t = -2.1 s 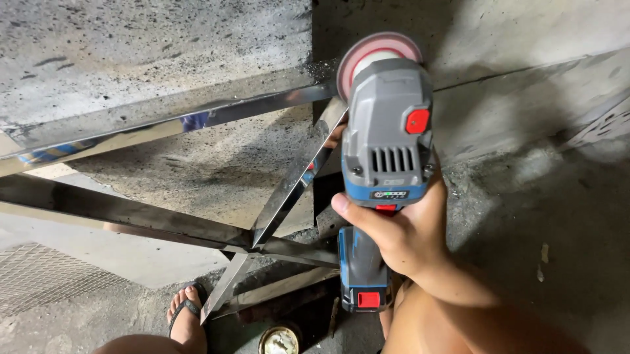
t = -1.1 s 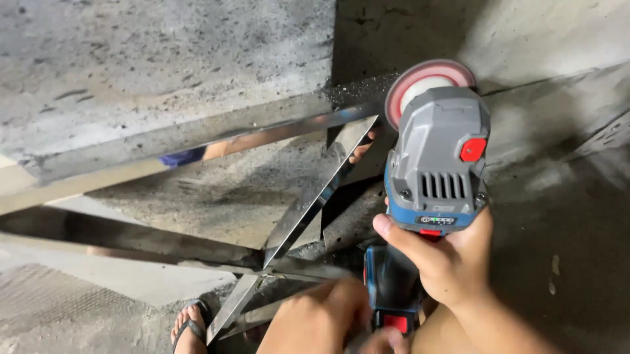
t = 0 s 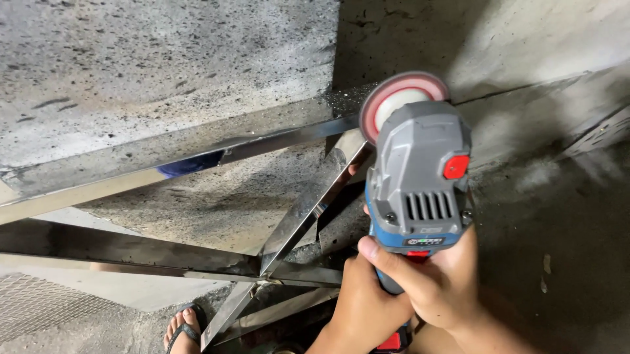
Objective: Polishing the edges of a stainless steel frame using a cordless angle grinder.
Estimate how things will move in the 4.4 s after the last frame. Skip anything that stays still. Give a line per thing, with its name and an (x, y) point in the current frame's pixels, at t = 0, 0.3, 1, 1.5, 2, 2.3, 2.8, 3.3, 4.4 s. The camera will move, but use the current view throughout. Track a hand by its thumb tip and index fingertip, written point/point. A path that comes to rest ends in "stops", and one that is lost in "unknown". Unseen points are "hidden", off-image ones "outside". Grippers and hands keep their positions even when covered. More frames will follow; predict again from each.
grey and blue cordless angle grinder: (418, 208) (433, 205) (440, 203) (419, 208) (419, 205) (404, 208) (426, 199) (429, 198) (406, 207)
left hand: (417, 283)/(405, 256) (421, 289)/(403, 247) (425, 296)/(407, 246) (421, 286)/(408, 242) (416, 283)/(407, 242) (416, 275)/(410, 242) (418, 280)/(403, 240) (420, 277)/(403, 237) (417, 272)/(406, 234)
right hand: (372, 251)/(393, 193) (384, 245)/(456, 174) (389, 231)/(504, 151) (378, 237)/(474, 149) (372, 230)/(476, 152) (367, 239)/(455, 151) (379, 226)/(473, 157) (382, 224)/(477, 155) (370, 236)/(456, 155)

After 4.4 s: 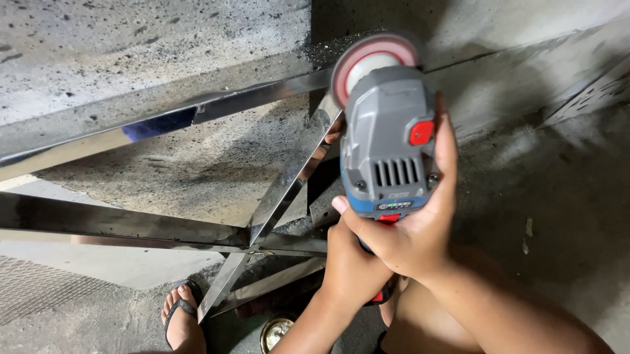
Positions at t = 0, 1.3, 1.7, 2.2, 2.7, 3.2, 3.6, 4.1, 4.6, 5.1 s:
grey and blue cordless angle grinder: (387, 173) (412, 162) (401, 166) (393, 165) (412, 157) (387, 171) (407, 160) (391, 170) (412, 161) (426, 162)
left hand: (400, 242)/(389, 203) (400, 245)/(383, 202) (403, 242)/(390, 201) (402, 237)/(389, 197) (404, 244)/(390, 207) (401, 239)/(392, 201) (401, 244)/(384, 207) (402, 243)/(392, 201) (401, 252)/(382, 209) (401, 255)/(384, 215)
right hand: (348, 204)/(436, 110) (359, 187)/(468, 107) (353, 196)/(455, 102) (348, 197)/(445, 98) (359, 186)/(465, 97) (347, 203)/(436, 103) (354, 190)/(460, 101) (346, 201)/(441, 99) (358, 190)/(461, 106) (366, 196)/(467, 114)

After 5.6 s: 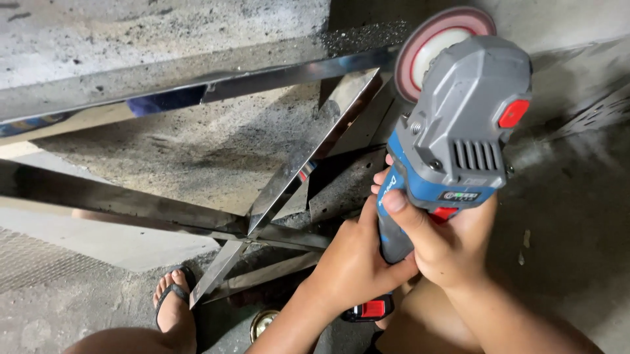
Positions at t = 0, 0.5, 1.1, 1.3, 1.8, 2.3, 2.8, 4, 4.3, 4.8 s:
grey and blue cordless angle grinder: (450, 157) (445, 158) (418, 161) (424, 157) (421, 159) (438, 153) (417, 163) (439, 153) (423, 159) (409, 164)
left hand: (414, 259)/(393, 202) (415, 261)/(398, 206) (414, 249)/(402, 207) (418, 248)/(405, 205) (418, 244)/(403, 201) (419, 245)/(395, 184) (419, 240)/(409, 199) (422, 241)/(400, 196) (417, 237)/(405, 197) (420, 237)/(416, 205)
right hand: (391, 200)/(415, 148) (389, 190)/(432, 142) (369, 201)/(415, 144) (375, 198)/(417, 141) (370, 195)/(428, 135) (381, 186)/(438, 133) (369, 200)/(432, 128) (385, 190)/(423, 140) (372, 193)/(433, 129) (366, 202)/(423, 127)

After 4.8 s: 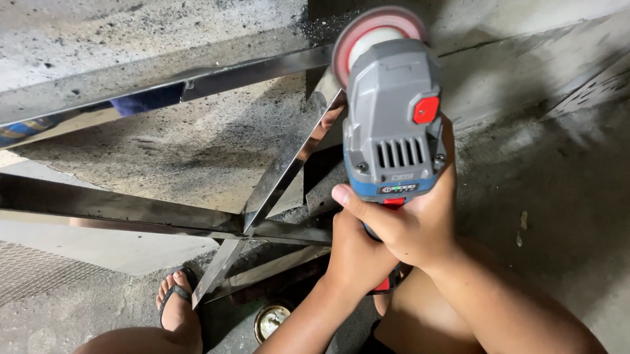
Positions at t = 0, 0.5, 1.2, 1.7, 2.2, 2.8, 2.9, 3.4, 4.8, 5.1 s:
grey and blue cordless angle grinder: (392, 154) (422, 142) (387, 156) (412, 143) (392, 152) (427, 140) (430, 139) (439, 133) (448, 137) (443, 138)
left hand: (407, 228)/(403, 196) (407, 231)/(389, 188) (405, 226)/(400, 195) (405, 225)/(390, 184) (399, 220)/(394, 188) (411, 225)/(391, 188) (412, 226)/(391, 185) (418, 229)/(393, 193) (418, 231)/(395, 170) (417, 232)/(397, 177)
right hand: (348, 194)/(400, 116) (367, 180)/(397, 132) (343, 193)/(392, 117) (357, 182)/(406, 120) (346, 191)/(400, 114) (371, 177)/(397, 136) (374, 175)/(402, 133) (385, 165)/(423, 124) (386, 170)/(438, 123) (382, 172)/(436, 122)

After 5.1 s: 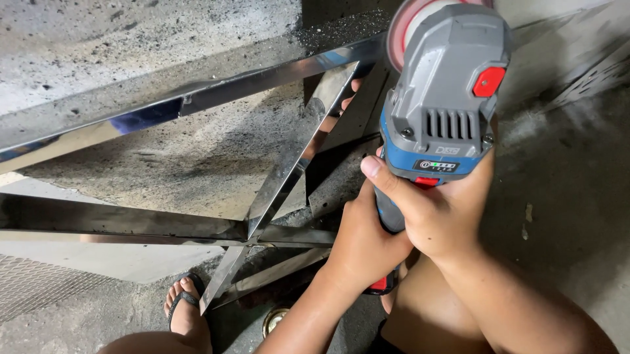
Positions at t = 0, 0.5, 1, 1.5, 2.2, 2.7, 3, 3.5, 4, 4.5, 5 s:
grey and blue cordless angle grinder: (438, 129) (437, 127) (433, 123) (427, 129) (435, 126) (428, 131) (425, 134) (426, 134) (439, 127) (477, 116) (451, 129)
left hand: (418, 226)/(395, 171) (420, 224)/(394, 174) (421, 224)/(397, 179) (417, 224)/(397, 184) (419, 222)/(395, 179) (418, 223)/(397, 183) (417, 224)/(397, 181) (416, 221)/(396, 183) (423, 221)/(395, 178) (429, 217)/(407, 170) (416, 233)/(395, 188)
right hand: (378, 167)/(429, 113) (378, 167)/(435, 107) (378, 164)/(437, 98) (375, 167)/(439, 97) (378, 165)/(434, 105) (375, 169)/(428, 104) (374, 172)/(434, 108) (374, 172)/(428, 105) (387, 164)/(436, 109) (413, 146)/(482, 99) (392, 154)/(528, 67)

